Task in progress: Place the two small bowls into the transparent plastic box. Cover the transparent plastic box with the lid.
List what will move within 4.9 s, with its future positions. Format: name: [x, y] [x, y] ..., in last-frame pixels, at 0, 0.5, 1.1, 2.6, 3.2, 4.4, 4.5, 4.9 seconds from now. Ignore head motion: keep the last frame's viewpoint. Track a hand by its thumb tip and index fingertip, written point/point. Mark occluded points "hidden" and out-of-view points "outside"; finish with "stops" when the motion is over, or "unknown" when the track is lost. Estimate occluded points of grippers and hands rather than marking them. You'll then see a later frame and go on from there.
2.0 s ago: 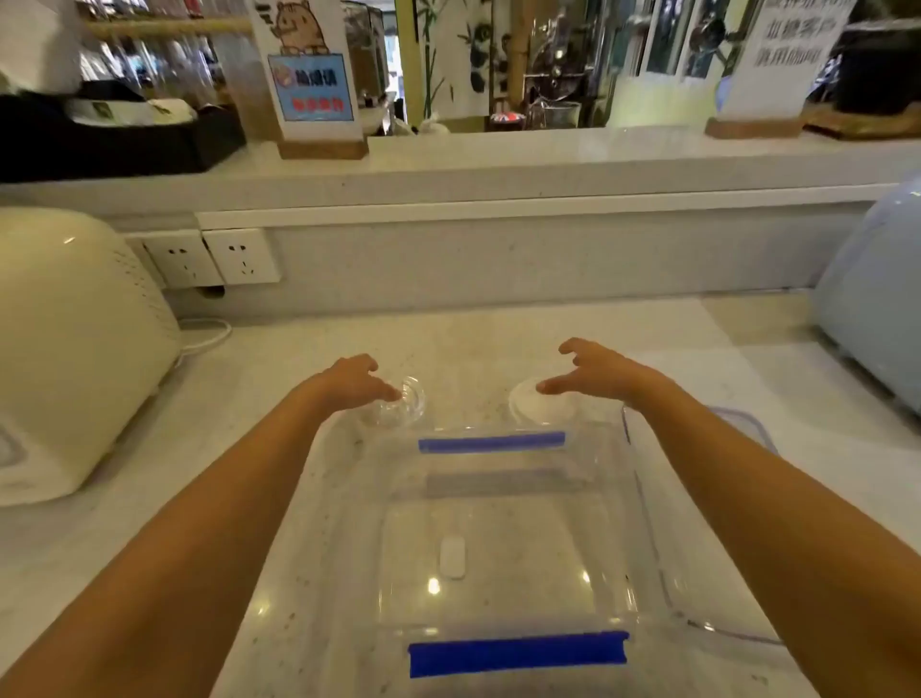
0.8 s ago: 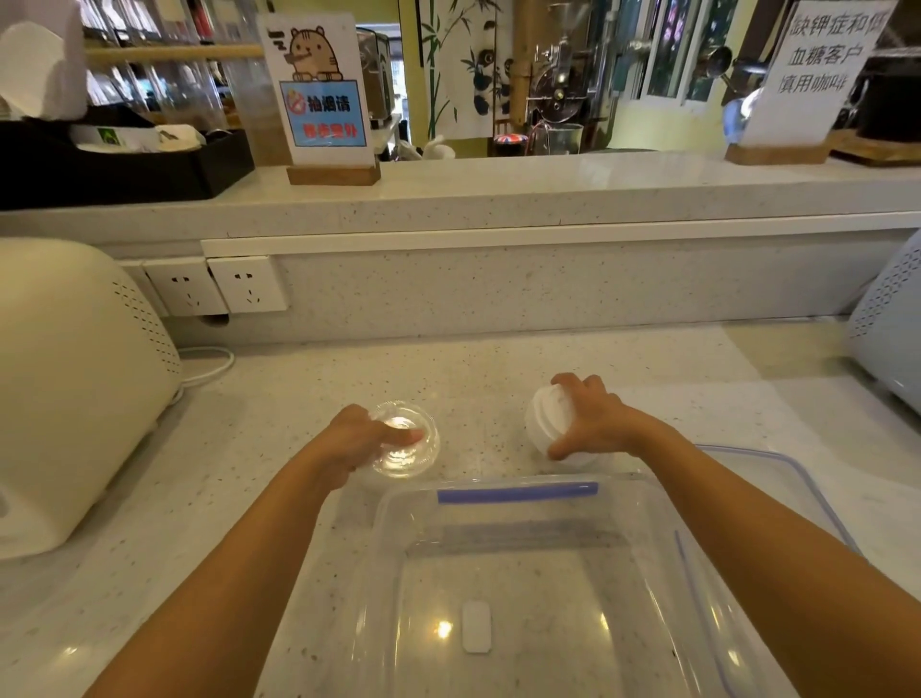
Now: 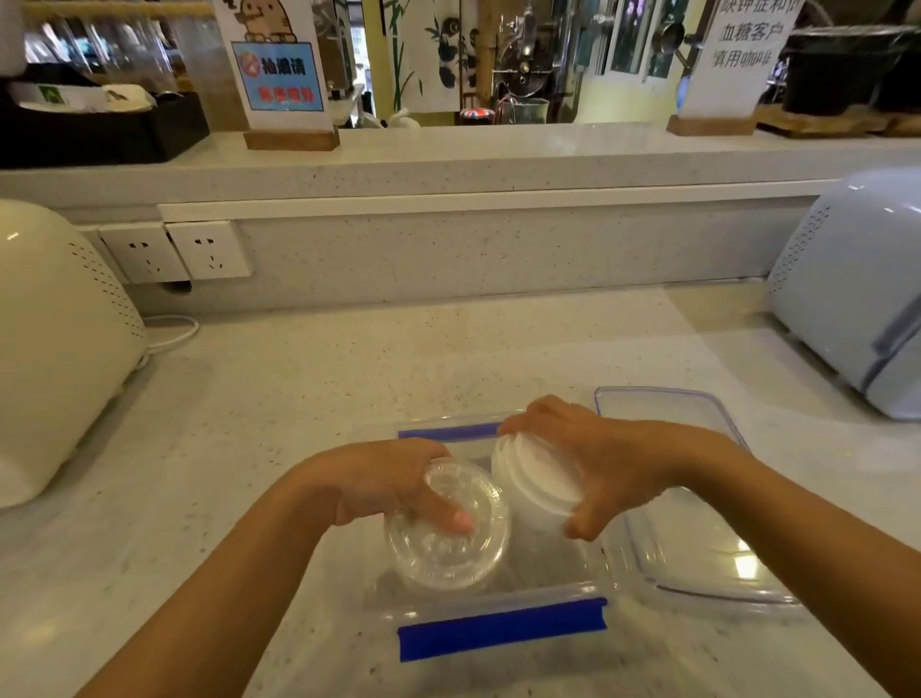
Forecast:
small clear plastic bowl: [448, 525] [453, 530] [468, 531] [445, 516] [432, 519] hidden hidden [426, 496]
small white bowl: [541, 479] [541, 521] [543, 524] [536, 511] [538, 510] stops
left hand: [481, 518]/[482, 482] [485, 520]/[471, 489] [511, 555]/[523, 482] [435, 571]/[481, 486] [426, 562]/[461, 498] [700, 403]/[670, 385] [733, 379]/[679, 386] [692, 416]/[653, 422]
right hand: [554, 535]/[497, 425] [549, 565]/[489, 470] [533, 543]/[494, 462] [524, 543]/[505, 479] [550, 536]/[520, 490] [732, 452]/[716, 444] [744, 472]/[754, 448] [762, 510]/[782, 501]

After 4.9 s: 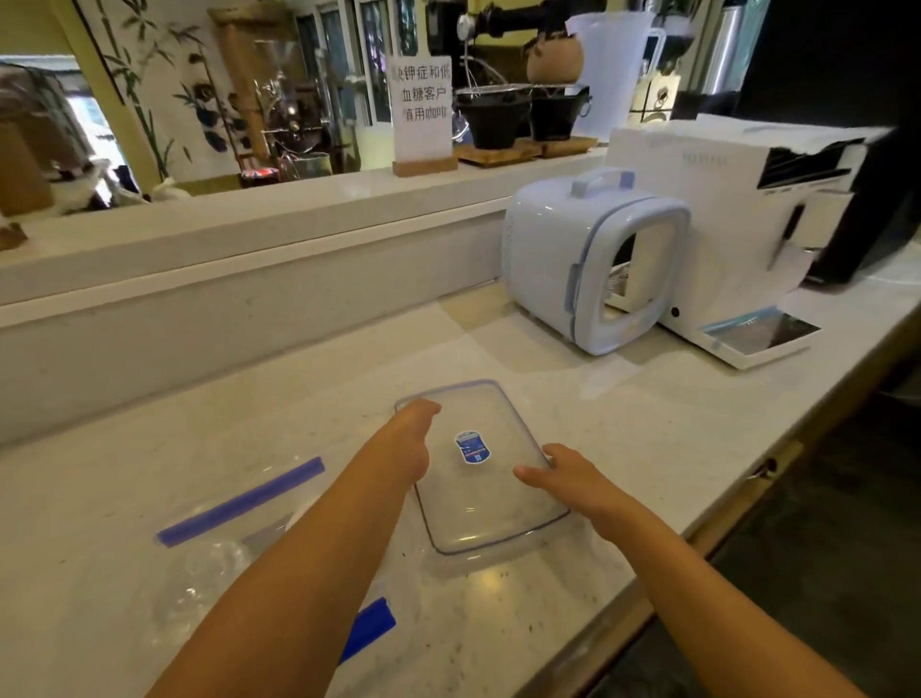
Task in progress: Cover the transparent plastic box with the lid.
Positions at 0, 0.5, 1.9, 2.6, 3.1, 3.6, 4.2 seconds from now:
clear blue-rimmed lid: [478, 461] [459, 365] [235, 547] [252, 568] [252, 568] [258, 564] [268, 556]
left hand: [444, 407]/[427, 422] [403, 349]/[394, 356] [19, 632]/[68, 618] [83, 655]/[88, 628] [210, 571]/[158, 513] [224, 578]/[190, 505] [232, 568]/[190, 509]
right hand: [513, 461]/[536, 447] [540, 380]/[548, 369] [364, 465]/[350, 450] [376, 486]/[358, 472] [332, 474]/[339, 425] [327, 475]/[335, 430] [265, 454]/[305, 465]

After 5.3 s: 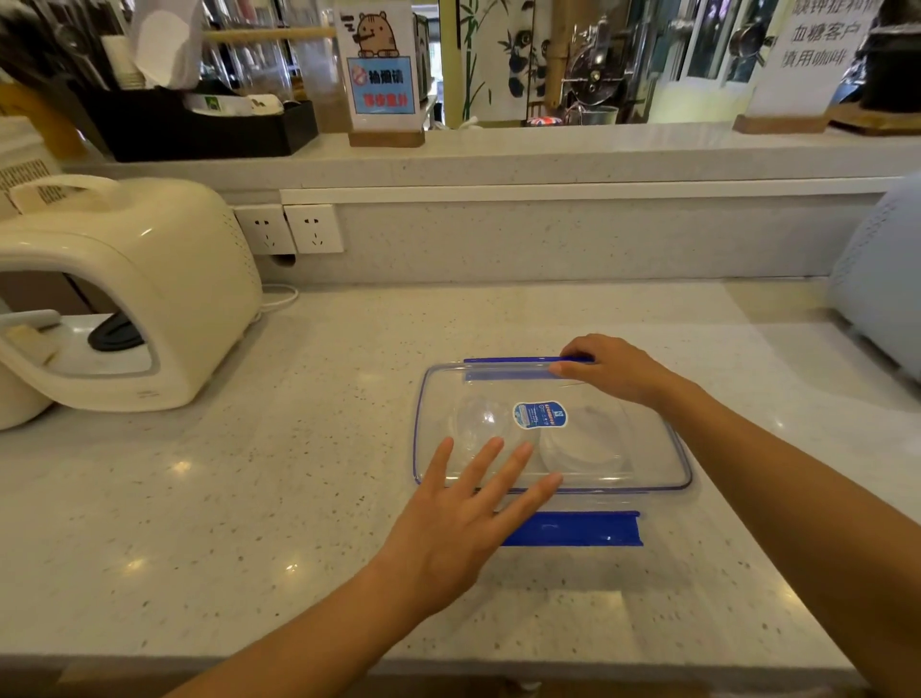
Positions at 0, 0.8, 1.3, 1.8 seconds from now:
left hand: [491, 559]/[545, 466] [547, 520]/[523, 482] [550, 506]/[527, 482] [543, 519]/[529, 479]

